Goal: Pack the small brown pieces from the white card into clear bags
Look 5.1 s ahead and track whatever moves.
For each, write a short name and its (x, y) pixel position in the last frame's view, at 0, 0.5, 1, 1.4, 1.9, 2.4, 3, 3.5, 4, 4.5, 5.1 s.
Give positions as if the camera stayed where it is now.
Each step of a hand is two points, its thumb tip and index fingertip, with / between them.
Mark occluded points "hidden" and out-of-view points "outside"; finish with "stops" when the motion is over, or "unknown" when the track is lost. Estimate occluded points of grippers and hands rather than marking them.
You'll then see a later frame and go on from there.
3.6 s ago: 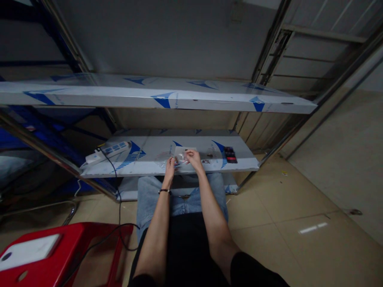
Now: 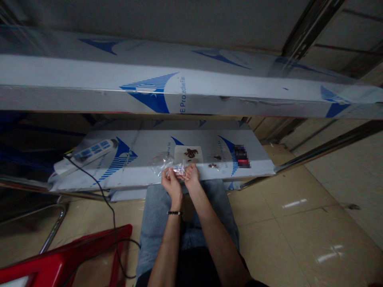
small clear plastic bag: (174, 170) (160, 169) (160, 169) (160, 169) (160, 169) (160, 169) hidden hidden hidden hidden hidden
small clear plastic bag: hidden hidden hidden hidden hidden (183, 165) (176, 171) (177, 173) (181, 178) (184, 183) (183, 171)
left hand: (170, 169)/(172, 169) (169, 165)/(167, 162) (171, 168)/(172, 159) (180, 169)/(179, 159) (184, 170)/(184, 162) (178, 165)/(177, 162) (180, 171)/(179, 172) (171, 173)/(166, 166) (186, 177)/(184, 176) (189, 185)/(186, 188) (180, 175)/(180, 177)

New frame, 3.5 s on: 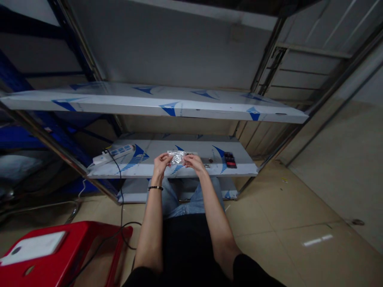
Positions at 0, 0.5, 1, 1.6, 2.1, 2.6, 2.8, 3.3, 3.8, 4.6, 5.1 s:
small clear plastic bag: (177, 158) (180, 163) (182, 167) (182, 161) (184, 161) (181, 160) (182, 162) (183, 160) (186, 161) (187, 167) (186, 168)
left hand: (174, 156)/(171, 155) (183, 160)/(182, 161) (184, 167)/(183, 171) (179, 162)/(179, 164) (183, 164)/(182, 168) (174, 156)/(176, 161) (173, 157)/(177, 160) (178, 161)/(175, 159) (185, 159)/(182, 157) (192, 166)/(191, 166) (187, 162)/(185, 163)
right hand: (183, 158)/(184, 158) (181, 159)/(180, 162) (179, 165)/(182, 167) (185, 161)/(186, 163) (185, 164)/(186, 157) (187, 157)/(185, 157) (187, 158)/(185, 157) (191, 155)/(189, 158) (197, 157)/(190, 160) (197, 164)/(195, 168) (199, 164)/(198, 168)

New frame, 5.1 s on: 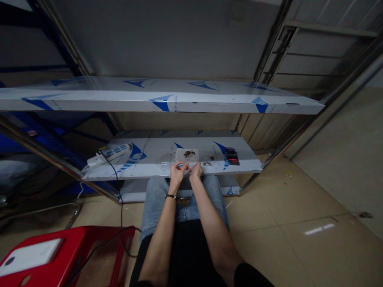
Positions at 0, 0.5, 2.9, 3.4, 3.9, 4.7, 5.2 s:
small clear plastic bag: (186, 168) (164, 164) (163, 165) (163, 165) (163, 165) hidden hidden
left hand: (185, 162)/(184, 163) (162, 168)/(161, 168) (188, 176)/(189, 171) (186, 177)/(186, 172) (185, 169)/(186, 164) (177, 158)/(178, 158) (183, 162)/(183, 164)

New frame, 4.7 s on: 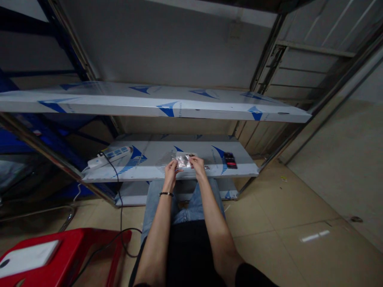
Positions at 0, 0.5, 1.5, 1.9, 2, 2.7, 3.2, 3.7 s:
small clear plastic bag: (183, 161) (185, 165) (183, 169) (184, 168) (184, 167) (183, 163) stops
left hand: (178, 160)/(179, 160) (184, 164)/(184, 166) (185, 167)/(183, 170) (183, 169)/(182, 172) (182, 169)/(182, 171) (184, 167)/(184, 168) (175, 162)/(176, 163) (180, 162)/(180, 161)
right hand: (189, 157)/(188, 159) (185, 162)/(186, 163) (181, 167)/(183, 169) (182, 167)/(184, 169) (185, 167)/(185, 169) (187, 166)/(184, 162) (187, 161)/(188, 159) (195, 157)/(188, 160)

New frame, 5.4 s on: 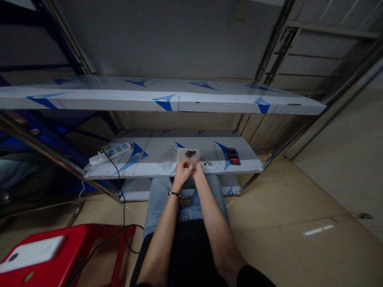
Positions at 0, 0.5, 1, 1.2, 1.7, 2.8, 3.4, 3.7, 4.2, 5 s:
small clear plastic bag: (191, 163) (193, 167) (160, 162) (159, 160) (164, 162) (164, 162) (164, 162) (164, 162) hidden hidden
small clear plastic bag: hidden hidden hidden hidden hidden hidden hidden hidden (177, 152) (183, 160)
left hand: (193, 165)/(194, 166) (196, 167)/(197, 171) (163, 161)/(164, 162) (164, 159)/(162, 160) (178, 157)/(180, 155) (185, 161)/(183, 149) (188, 164)/(189, 149) (185, 168)/(188, 154) (185, 158)/(188, 151) (180, 160)/(179, 160)

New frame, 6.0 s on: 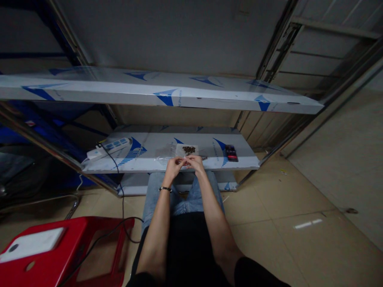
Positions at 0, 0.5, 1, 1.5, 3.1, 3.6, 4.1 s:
small clear plastic bag: (184, 161) (183, 161) (182, 157) (183, 155) (190, 158) (190, 162) (190, 152)
left hand: (187, 160)/(186, 161) (183, 162)/(183, 165) (181, 160)/(181, 162) (179, 157)/(180, 155) (189, 157)/(188, 161) (191, 161)/(190, 165) (192, 155)/(192, 159)
right hand: (183, 157)/(185, 159) (182, 159)/(184, 161) (185, 160)/(185, 157) (188, 155)/(187, 154) (197, 158)/(194, 160) unknown

